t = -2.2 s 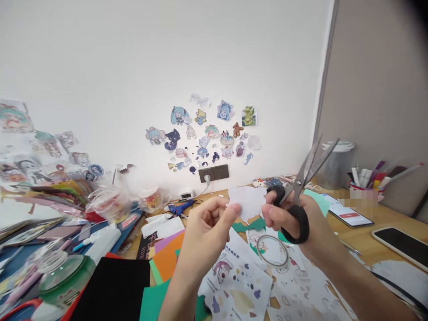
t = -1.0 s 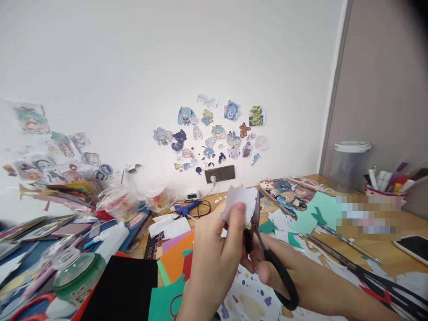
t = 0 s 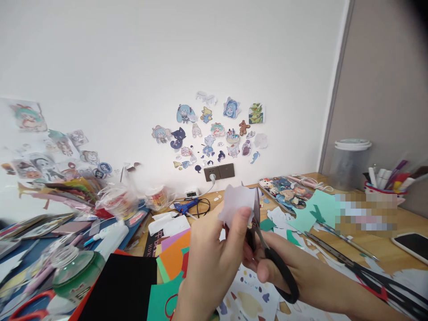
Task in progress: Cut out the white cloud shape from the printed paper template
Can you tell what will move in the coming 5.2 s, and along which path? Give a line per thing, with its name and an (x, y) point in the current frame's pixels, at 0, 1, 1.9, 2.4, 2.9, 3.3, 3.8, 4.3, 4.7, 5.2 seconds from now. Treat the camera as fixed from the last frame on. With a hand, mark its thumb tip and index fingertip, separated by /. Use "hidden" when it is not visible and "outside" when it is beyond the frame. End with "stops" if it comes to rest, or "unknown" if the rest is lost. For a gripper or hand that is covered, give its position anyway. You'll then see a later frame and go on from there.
black-handled scissors with silver blades: (257, 232) (254, 239) stops
left hand: (245, 210)/(239, 246) (227, 211)/(215, 239) (229, 213)/(217, 242) (228, 217)/(214, 244) (228, 218)/(215, 246) (227, 217)/(215, 245) (229, 218)/(215, 246) (229, 221)/(216, 250) stops
right hand: (253, 266)/(258, 268) (248, 288)/(254, 274) (251, 288)/(256, 272) (255, 290)/(258, 274) (255, 299)/(256, 276) (261, 299)/(257, 276) (261, 296)/(257, 278) (260, 296)/(256, 277) (264, 303)/(257, 278) (259, 300)/(257, 278)

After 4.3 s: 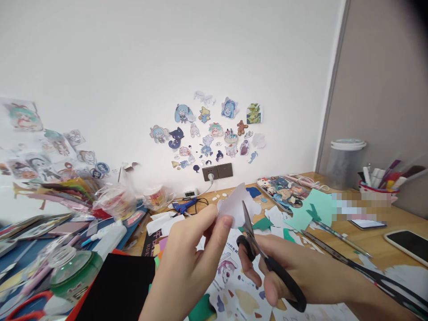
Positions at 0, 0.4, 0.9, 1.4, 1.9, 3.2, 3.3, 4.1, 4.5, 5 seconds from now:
black-handled scissors with silver blades: (252, 239) (252, 239) (252, 239) (252, 242) (252, 249) (253, 246) (253, 239) (259, 231) stops
left hand: (225, 220)/(212, 248) (224, 220)/(211, 249) (223, 220)/(210, 248) (224, 221)/(212, 249) (224, 221)/(209, 251) (218, 213)/(218, 244) (224, 214)/(226, 246) (241, 220)/(256, 250) (241, 227)/(256, 261) (235, 218)/(244, 252)
right hand: (255, 293)/(251, 274) (258, 299)/(252, 275) (253, 296)/(252, 275) (255, 292)/(260, 276) (254, 311)/(266, 279) (259, 312)/(259, 280) (253, 296)/(255, 274) (257, 275)/(261, 272) (254, 270)/(260, 270) (255, 266)/(263, 269)

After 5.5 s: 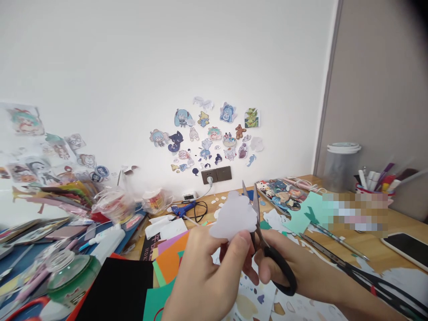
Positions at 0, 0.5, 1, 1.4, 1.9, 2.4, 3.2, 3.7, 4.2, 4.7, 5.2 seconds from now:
white paper cloud cutout: (235, 217) (243, 220) (226, 211) (228, 212) (228, 213) (230, 215) (232, 216) (232, 217) (234, 212) (231, 208) (233, 212)
black-handled scissors with silver blades: (258, 233) (258, 231) (253, 237) (254, 237) (257, 236) (257, 240) (259, 243) (259, 243) (260, 237) (255, 241) (253, 249)
left hand: (241, 229)/(252, 272) (251, 231)/(260, 290) (225, 226)/(234, 273) (224, 226)/(233, 275) (222, 230)/(230, 278) (226, 235)/(232, 280) (225, 234)/(233, 278) (224, 240)/(227, 285) (228, 231)/(237, 277) (218, 225)/(221, 259) (215, 227)/(216, 260)
right hand: (253, 263)/(261, 270) (250, 264)/(266, 283) (247, 282)/(248, 275) (247, 281)/(247, 275) (249, 282)/(246, 270) (259, 287)/(248, 269) (259, 289)/(266, 276) (257, 294)/(268, 278) (251, 278)/(255, 275) (259, 299)/(250, 279) (258, 312)/(253, 286)

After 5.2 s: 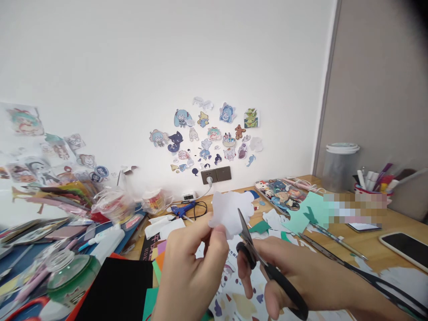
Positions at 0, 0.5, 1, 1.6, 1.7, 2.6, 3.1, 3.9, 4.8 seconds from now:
white paper cloud cutout: (231, 211) (232, 212) (231, 212) (232, 213) (232, 214) (232, 214) (237, 213) (249, 219) (251, 222)
black-handled scissors with silver blades: (251, 248) (251, 253) (254, 246) (253, 247) (253, 247) (254, 249) (289, 204) (323, 212) (348, 249)
left hand: (214, 226)/(214, 259) (215, 224)/(216, 259) (215, 226)/(217, 262) (215, 226)/(218, 260) (216, 226)/(220, 261) (216, 226)/(216, 264) (223, 227)/(223, 267) (239, 235)/(237, 269) (240, 236)/(239, 271)
right hand: (256, 311)/(251, 285) outside/(256, 293) (254, 311)/(256, 281) (253, 317)/(257, 285) (255, 311)/(256, 283) outside/(265, 285) (255, 231)/(257, 230) (262, 233)/(274, 225) (266, 227)/(287, 227)

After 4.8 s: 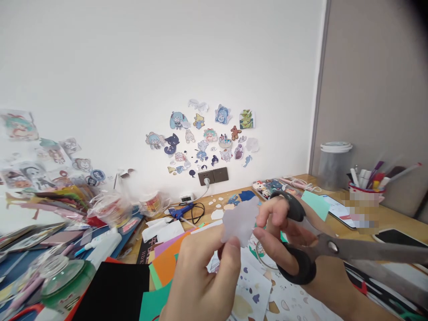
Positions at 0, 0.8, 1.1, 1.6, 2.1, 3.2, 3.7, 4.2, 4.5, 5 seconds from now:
white paper cloud cutout: (240, 222) (240, 226) (245, 236) (235, 218) (245, 220) (257, 249) (254, 263) stops
black-handled scissors with silver blades: (329, 246) (318, 270) (303, 254) (314, 206) (312, 200) (274, 248) (266, 255) (263, 259) stops
left hand: (229, 236)/(227, 270) (238, 245)/(243, 282) (247, 247)/(261, 275) (226, 236)/(234, 267) (233, 226)/(240, 266) (255, 254)/(259, 276) (257, 264)/(267, 292) (258, 266)/(264, 301) (258, 267)/(260, 305) (259, 271)/(261, 308)
right hand: (255, 227)/(274, 226) (255, 232)/(275, 235) (255, 239)/(268, 237) (266, 225)/(280, 218) (265, 220)/(265, 215) (262, 259)/(266, 253) (256, 266)/(267, 275) (256, 276)/(262, 279) (257, 280)/(260, 280) (258, 282)/(262, 280)

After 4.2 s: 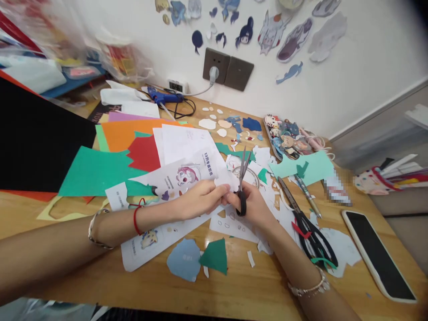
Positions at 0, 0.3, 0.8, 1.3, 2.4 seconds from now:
right hand: (223, 191)/(226, 195) (222, 194)/(224, 194) (221, 196)/(225, 195) (222, 198)/(225, 196) (222, 200)/(226, 195)

